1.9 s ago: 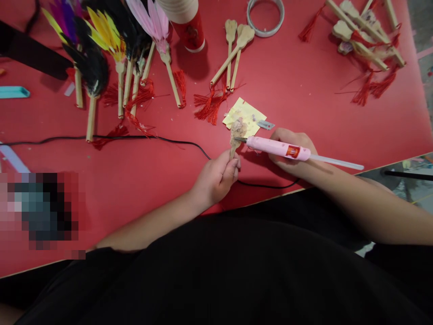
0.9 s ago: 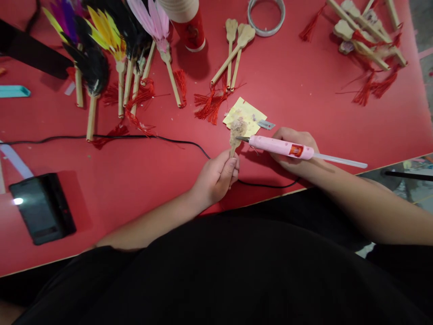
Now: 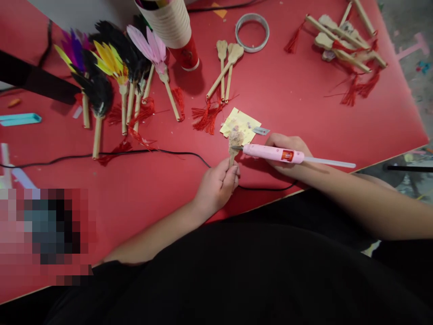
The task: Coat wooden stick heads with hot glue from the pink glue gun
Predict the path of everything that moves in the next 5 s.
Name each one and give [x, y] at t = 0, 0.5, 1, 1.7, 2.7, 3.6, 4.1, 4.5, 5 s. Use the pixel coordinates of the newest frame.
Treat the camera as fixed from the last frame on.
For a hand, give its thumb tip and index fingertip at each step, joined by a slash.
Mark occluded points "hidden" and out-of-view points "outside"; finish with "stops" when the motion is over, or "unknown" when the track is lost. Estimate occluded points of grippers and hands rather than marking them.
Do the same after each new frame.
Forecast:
pink glue gun: [273, 153] [273, 153] [273, 149] [282, 137] [323, 148] [377, 144] [363, 139] [347, 132] hidden
wooden stick with flat head: [233, 152] [234, 152] [230, 150] [226, 146] [228, 141] [252, 128] stops
left hand: [237, 166]/[236, 178] [237, 164]/[237, 177] [234, 163]/[233, 177] [232, 152]/[229, 162] [230, 152]/[230, 158] [258, 129]/[252, 144] [256, 130]/[251, 147] [254, 135]/[251, 147] [254, 147]/[250, 147]
right hand: [260, 154]/[270, 156] [260, 154]/[268, 156] [261, 150]/[269, 152] [263, 149]/[270, 145] [299, 169]/[302, 158] [354, 174]/[339, 147] [336, 164]/[330, 144] [322, 153]/[322, 138] unknown

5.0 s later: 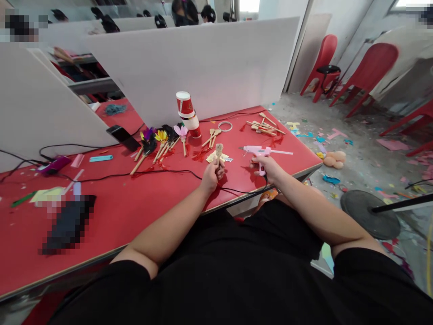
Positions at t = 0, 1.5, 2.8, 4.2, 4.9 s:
left hand: [221, 164]/[220, 166] [225, 163]/[226, 172] [226, 161]/[224, 171] [230, 162]/[226, 171] [227, 166]/[225, 172]

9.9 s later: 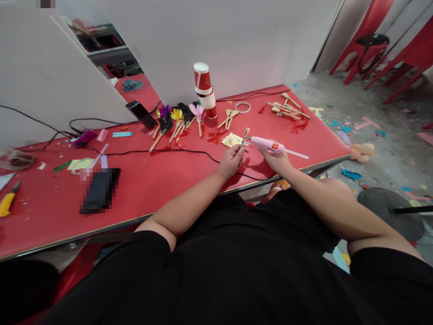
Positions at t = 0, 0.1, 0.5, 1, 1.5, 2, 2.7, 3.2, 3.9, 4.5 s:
right hand: [253, 146]/[261, 148] [254, 146]/[260, 148] [254, 145]/[262, 150] [253, 146]/[264, 154] [260, 140]/[271, 150] [253, 148]/[263, 153] [252, 148]/[263, 154] [251, 147]/[265, 153] [253, 145]/[266, 153] [256, 145]/[265, 154]

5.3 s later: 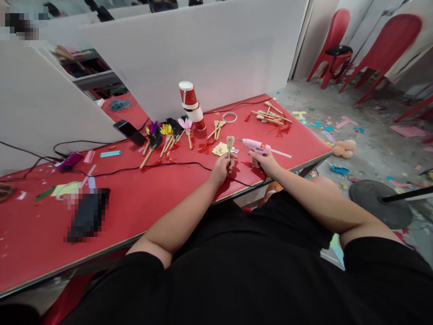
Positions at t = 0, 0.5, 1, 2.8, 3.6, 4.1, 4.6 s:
pink glue gun: [256, 146] [258, 145] hidden hidden [254, 155] stops

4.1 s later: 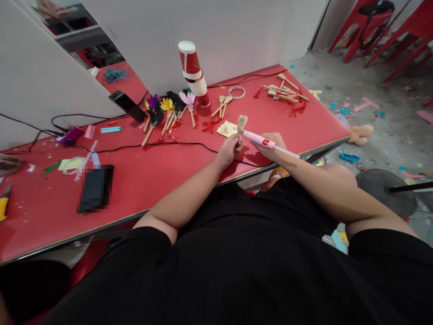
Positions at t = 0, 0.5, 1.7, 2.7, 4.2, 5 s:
right hand: [246, 140]/[262, 147] [256, 141]/[264, 145] [249, 138]/[258, 143] [248, 138]/[258, 143] unknown

